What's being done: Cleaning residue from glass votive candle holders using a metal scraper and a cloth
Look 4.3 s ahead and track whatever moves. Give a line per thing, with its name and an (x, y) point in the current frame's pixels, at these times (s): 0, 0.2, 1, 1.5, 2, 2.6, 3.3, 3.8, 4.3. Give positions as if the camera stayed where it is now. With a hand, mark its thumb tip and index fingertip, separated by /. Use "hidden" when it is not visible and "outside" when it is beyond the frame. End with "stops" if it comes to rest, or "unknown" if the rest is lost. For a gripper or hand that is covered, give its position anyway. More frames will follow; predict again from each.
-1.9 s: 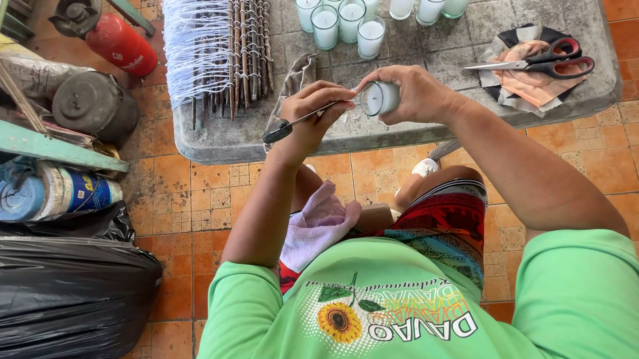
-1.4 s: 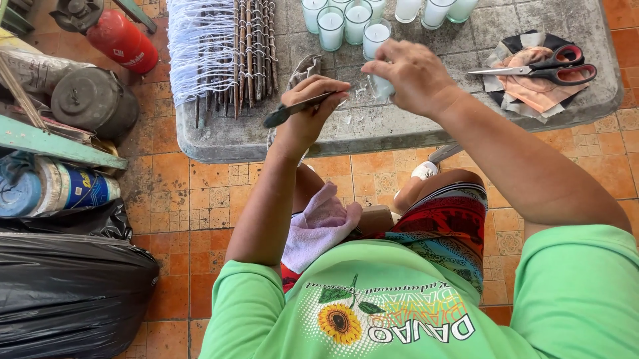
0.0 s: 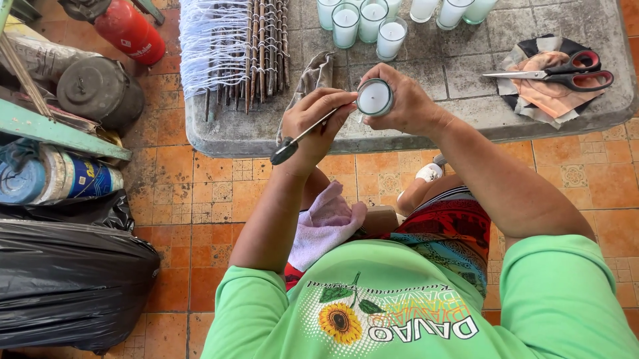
glass votive candle: (374, 98) (374, 99) (333, 109) (300, 118) (301, 119) (301, 116) stops
metal scraper knife: (308, 132) (309, 131) (275, 173) (253, 165) (266, 165) (275, 191) (257, 149) (260, 142) (258, 138)
left hand: (352, 105)/(356, 96) (354, 106)/(358, 98) (293, 138)/(293, 130) (284, 131)/(282, 127) (295, 129)/(294, 125) (291, 164)/(292, 159) (285, 117)/(284, 111) (289, 112)/(288, 108) (291, 114)/(291, 109)
right hand: (364, 122)/(364, 86) (363, 125)/(362, 88) (315, 136)/(321, 90) (289, 139)/(285, 107) (296, 140)/(280, 111) (291, 138)/(290, 103) (291, 134)/(288, 100) (292, 138)/(287, 98) (300, 135)/(288, 88)

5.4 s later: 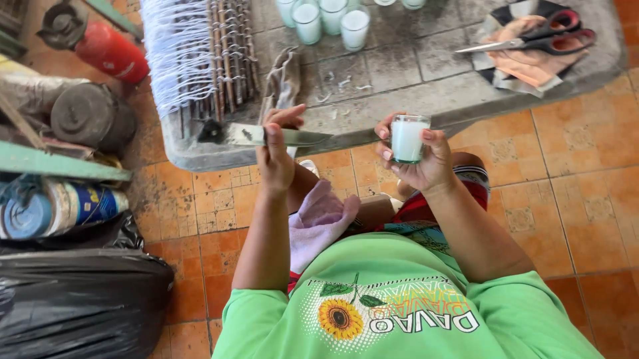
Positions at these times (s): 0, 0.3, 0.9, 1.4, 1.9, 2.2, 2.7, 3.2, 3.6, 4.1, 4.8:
glass votive candle: (408, 139) (429, 142) (400, 147) (393, 152) (382, 153) (371, 154) (359, 153) (275, 148) stops
metal scraper knife: (266, 136) (322, 211) (348, 227) (336, 237) (279, 235) (309, 172) (268, 175) (209, 195) (222, 194) (215, 197) (217, 191)
left hand: (267, 125)/(302, 108) (382, 156)/(390, 147) (383, 194)/(404, 182) (372, 201)/(390, 196) (349, 181)/(364, 176) (338, 160)/(339, 154) (289, 153)/(294, 141) (229, 169)/(234, 162) (247, 168)/(252, 163) (239, 166)/(244, 162) (238, 167)/(245, 161)
right hand: (425, 135)/(389, 117) (451, 128)/(399, 119) (414, 125)/(368, 125) (404, 124)/(358, 130) (393, 128)/(350, 133) (378, 125)/(348, 139) (368, 129)/(333, 137) (290, 151)/(260, 137) (287, 153)/(256, 139) (286, 154)/(255, 139) (282, 162)/(255, 134)

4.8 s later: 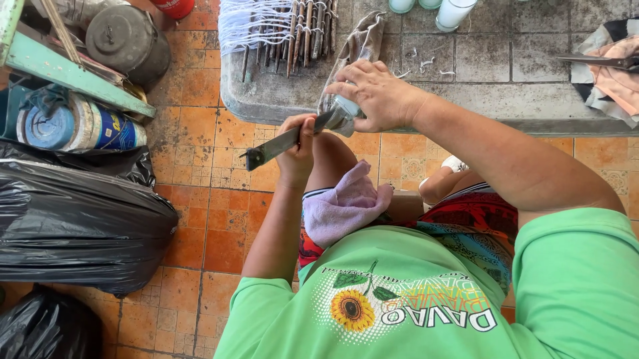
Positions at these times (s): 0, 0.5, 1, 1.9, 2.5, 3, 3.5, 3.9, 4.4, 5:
glass votive candle: (341, 111) (344, 111) (341, 107) (342, 107) (486, 145) (528, 166) (508, 172) (481, 180) (458, 187) (451, 185)
metal scraper knife: (290, 139) (293, 136) (290, 137) (292, 136) (387, 72) (505, 81) stops
grey wiping cloth: (357, 48) (357, 48) (357, 48) (357, 48) (357, 48) (357, 48) (370, 96) (436, 164) (470, 158) (438, 197)
left hand: (307, 121)/(314, 117) (316, 122)/(322, 120) (317, 119)/(320, 115) (320, 116)/(323, 113) (394, 114)/(382, 83) (425, 34)/(417, 19) (358, 92)/(353, 99) (437, 154)/(425, 156) (463, 170)/(472, 165) (466, 170)/(460, 167)
right hand: (348, 128)/(327, 92) (356, 126)/(330, 87) (352, 122)/(330, 93) (352, 125)/(331, 93) (517, 119)/(457, 123) (496, 186)/(536, 142) (499, 203)/(524, 159) (506, 192)/(492, 165) (482, 169)/(448, 172) (469, 159)/(443, 190)

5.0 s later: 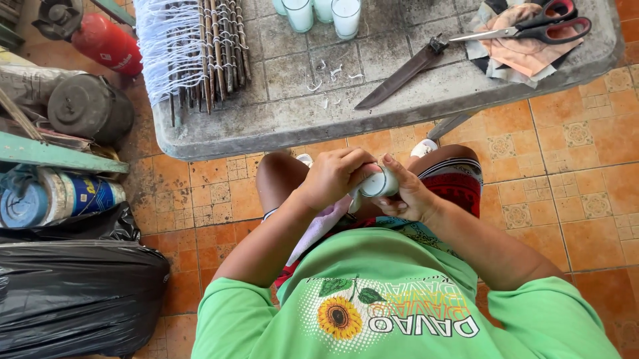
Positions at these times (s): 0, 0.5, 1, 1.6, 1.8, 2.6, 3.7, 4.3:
glass votive candle: (378, 182) (379, 180) (375, 162) (376, 159) (380, 161) (379, 159) (405, 160) (382, 187)
grey wiping cloth: (356, 197) (359, 196) (359, 184) (358, 182) (378, 201) (353, 164) (352, 168) (376, 168)
left hand: (376, 167)/(371, 165) (369, 167)/(371, 163) (356, 152)/(358, 150) (355, 148)/(361, 140) (354, 147)/(360, 145) (364, 150)/(371, 139) (339, 158)/(338, 143) (388, 184)/(390, 158)
right hand: (387, 153)/(372, 188) (384, 151)/(370, 187) (384, 149)/(374, 152) (398, 144)/(373, 143) (390, 174)/(382, 139) (404, 114)/(362, 156) (414, 137)/(387, 147) (389, 154)/(368, 172)

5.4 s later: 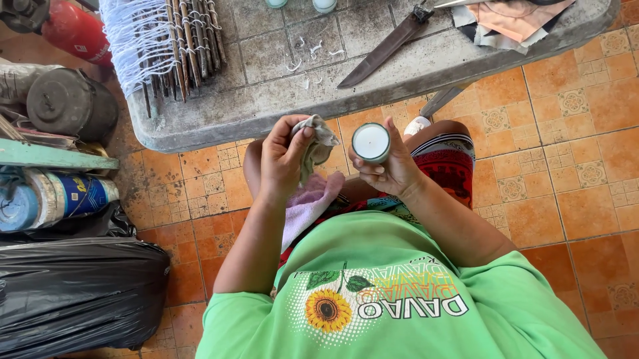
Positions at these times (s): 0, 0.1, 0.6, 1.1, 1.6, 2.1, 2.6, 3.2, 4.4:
glass votive candle: (370, 144) (369, 145) (363, 176) (356, 178) (377, 141) (378, 176) (369, 177) (383, 159) (373, 109)
grey wiping cloth: (315, 143) (322, 149) (353, 163) (351, 167) (315, 140) (360, 162) (370, 171) (325, 143) (335, 112)
left hand: (313, 130)/(314, 125) (322, 131)/(321, 122) (348, 165)/(363, 163) (356, 168)/(351, 163) (295, 114)/(284, 118) (361, 165)/(371, 147) (382, 170)/(370, 166) (330, 129)/(332, 119) (357, 94)/(359, 90)
right hand: (390, 119)/(357, 146) (390, 121)/(353, 148) (376, 192)/(345, 172) (357, 205)/(343, 182) (371, 168)/(364, 132) (372, 210)/(350, 179) (365, 198)/(358, 180) (371, 191)/(357, 159) (355, 138)/(355, 94)

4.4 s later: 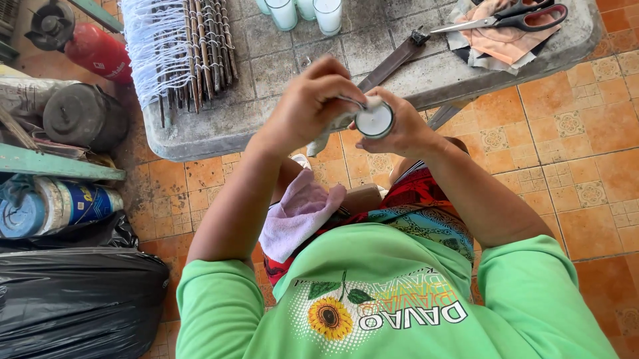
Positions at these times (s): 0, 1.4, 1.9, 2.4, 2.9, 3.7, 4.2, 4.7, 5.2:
glass votive candle: (374, 120) (401, 218) (367, 162) (364, 132) (371, 143) (411, 107) (401, 101) outside outside
grey wiping cloth: (339, 120) (302, 134) (342, 146) (356, 121) (328, 134) (283, 142) (267, 107) (260, 71) (256, 66)
left hand: (360, 104)/(362, 100) (290, 104)/(290, 97) (353, 150)/(352, 141) (349, 127)/(344, 115) (341, 126)/(341, 118) (274, 101)/(262, 98) (265, 90)/(261, 76) (279, 92)/(275, 82) (278, 89)/(276, 82)
right hand: (358, 146)/(357, 106) (395, 239)/(364, 209) (358, 194)/(348, 157) (347, 146)/(355, 115) (358, 169)/(358, 130) (382, 127)/(400, 90) (384, 127)/(399, 77) (369, 18)/outside (361, 0)/outside

